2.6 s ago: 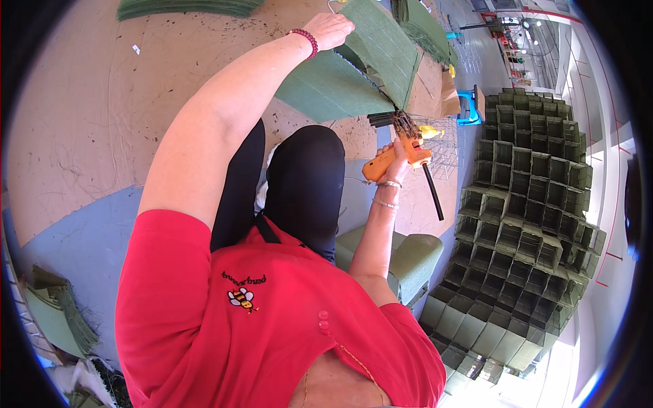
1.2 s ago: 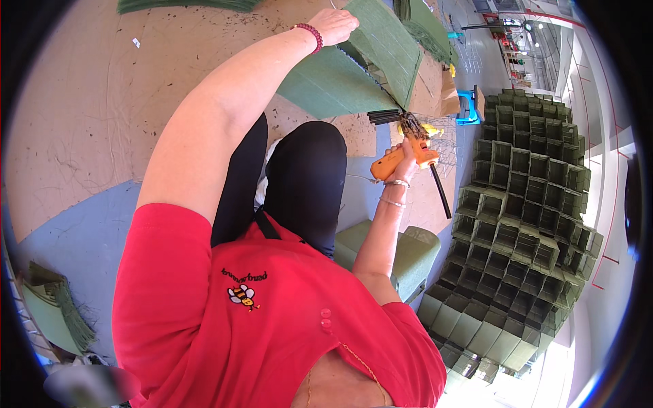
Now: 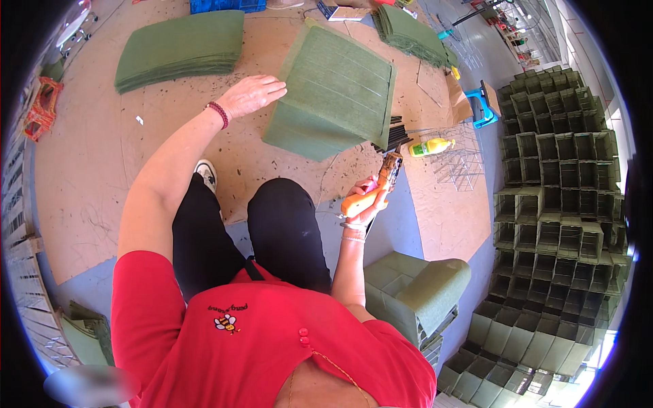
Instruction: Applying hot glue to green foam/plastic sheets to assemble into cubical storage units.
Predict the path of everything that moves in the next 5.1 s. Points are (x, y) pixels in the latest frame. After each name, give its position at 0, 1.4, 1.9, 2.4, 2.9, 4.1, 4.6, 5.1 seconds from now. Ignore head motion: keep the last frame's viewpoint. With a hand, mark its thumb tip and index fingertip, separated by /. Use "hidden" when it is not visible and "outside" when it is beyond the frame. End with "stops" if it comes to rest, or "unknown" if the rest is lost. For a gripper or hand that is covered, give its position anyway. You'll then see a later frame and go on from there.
orange hot glue gun: (383, 184) (407, 177) (391, 169) (375, 164) (353, 158) (302, 154) (374, 165) (339, 151)
green fabric-covered cube: (332, 94) (344, 89) stops
left hand: (267, 96)/(283, 88) (288, 96)/(281, 99) (287, 105)/(279, 101) (286, 105)/(278, 99) (286, 105)/(282, 100) (256, 110)/(256, 105) (281, 109)/(278, 98) (284, 109)/(284, 99)
right hand: (389, 192)/(378, 178) (411, 182)/(398, 167) (398, 168)/(385, 153) (385, 169)/(372, 153) (362, 163)/(346, 151) (309, 158)/(295, 156) (379, 171)/(365, 157) (346, 160)/(331, 149)

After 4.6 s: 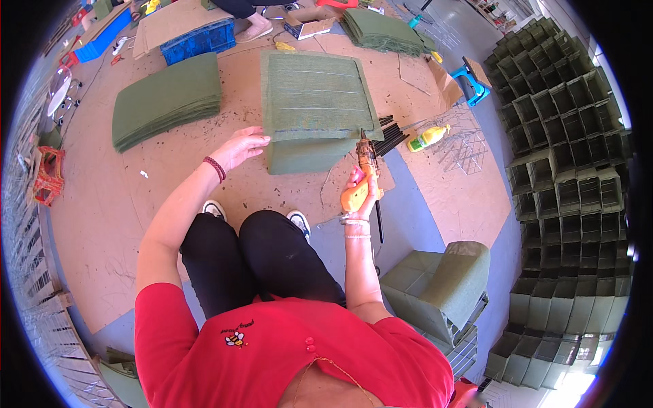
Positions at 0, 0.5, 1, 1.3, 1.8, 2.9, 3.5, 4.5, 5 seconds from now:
orange hot glue gun: (366, 171) (329, 166) (371, 171) (326, 164) (380, 182) (391, 168) (394, 194) (367, 119) (369, 102)
green fabric-covered cube: (316, 109) (317, 108) (317, 113) (309, 119) (311, 108) (291, 115) (288, 124) (295, 99) (295, 99)
left hand: (265, 139)/(262, 129) (269, 139)/(267, 128) (269, 141)/(268, 130) (268, 133)/(267, 124) (242, 93)/(242, 94) (233, 147)/(233, 137) (231, 162)/(244, 150) (229, 166)/(239, 155) (230, 165)/(240, 155)
right hand: (372, 176)/(356, 166) (337, 173)/(322, 166) (375, 174)/(361, 164) (337, 167)/(324, 159) (378, 182)/(375, 170) (381, 163)/(381, 155) (385, 196)/(382, 188) (365, 111)/(357, 117) (371, 97)/(361, 104)

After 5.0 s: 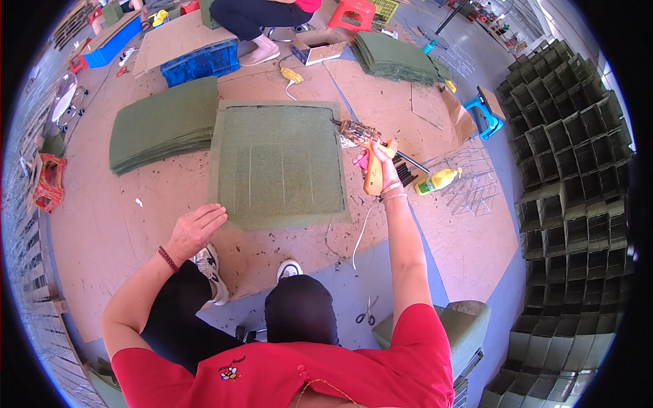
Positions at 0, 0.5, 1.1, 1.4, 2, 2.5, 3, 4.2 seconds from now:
orange hot glue gun: (373, 150) (373, 149) (376, 240) (393, 260) (257, 275) (242, 262) (243, 260) (248, 261)
green fabric-covered cube: (279, 165) (278, 165) (275, 174) (277, 181) stops
left hand: (213, 226)/(222, 217) (213, 225)/(223, 216) (212, 222)/(223, 213) (213, 220)/(223, 211) (218, 203)/(226, 193) stops
right hand: (376, 145)/(364, 153) (374, 142)/(362, 148) (374, 250)/(365, 237) (375, 273)/(379, 249) (245, 293)/(262, 283) (230, 275)/(249, 270) stops

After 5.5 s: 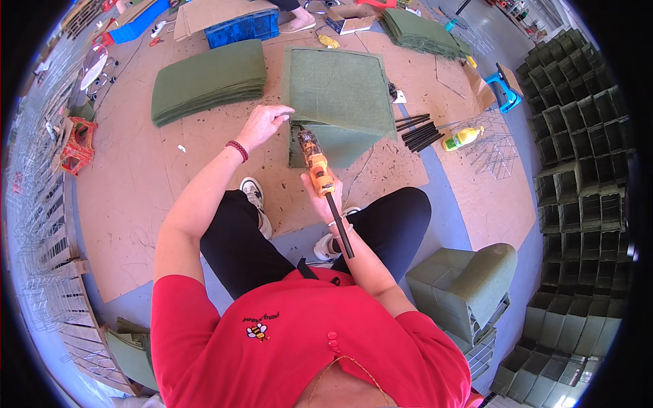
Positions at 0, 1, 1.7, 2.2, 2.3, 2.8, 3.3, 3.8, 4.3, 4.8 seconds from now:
orange hot glue gun: (317, 167) (324, 167) (326, 167) (318, 168) (320, 168) (328, 167) (336, 167) stops
right hand: (304, 177)/(314, 176) (310, 177)/(320, 176) (314, 177)/(323, 177) (304, 177)/(314, 176) (306, 178)/(316, 177) (316, 176)/(324, 177) (321, 175)/(328, 177) stops

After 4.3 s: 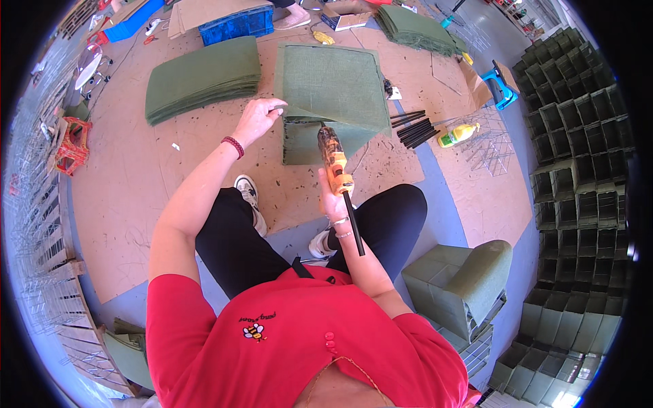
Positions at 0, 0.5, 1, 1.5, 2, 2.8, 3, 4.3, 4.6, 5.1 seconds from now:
orange hot glue gun: (335, 163) (334, 164) (333, 163) (342, 163) (349, 163) (362, 162) (357, 163) (361, 161) (384, 151) (412, 134)
right hand: (320, 172)/(326, 176) (320, 172)/(325, 179) (321, 171)/(325, 179) (326, 170)/(331, 179) (333, 171)/(334, 174) (347, 168)/(347, 173) (341, 167)/(342, 173) (345, 167)/(346, 174) (371, 151)/(371, 160) (400, 133)/(402, 145)

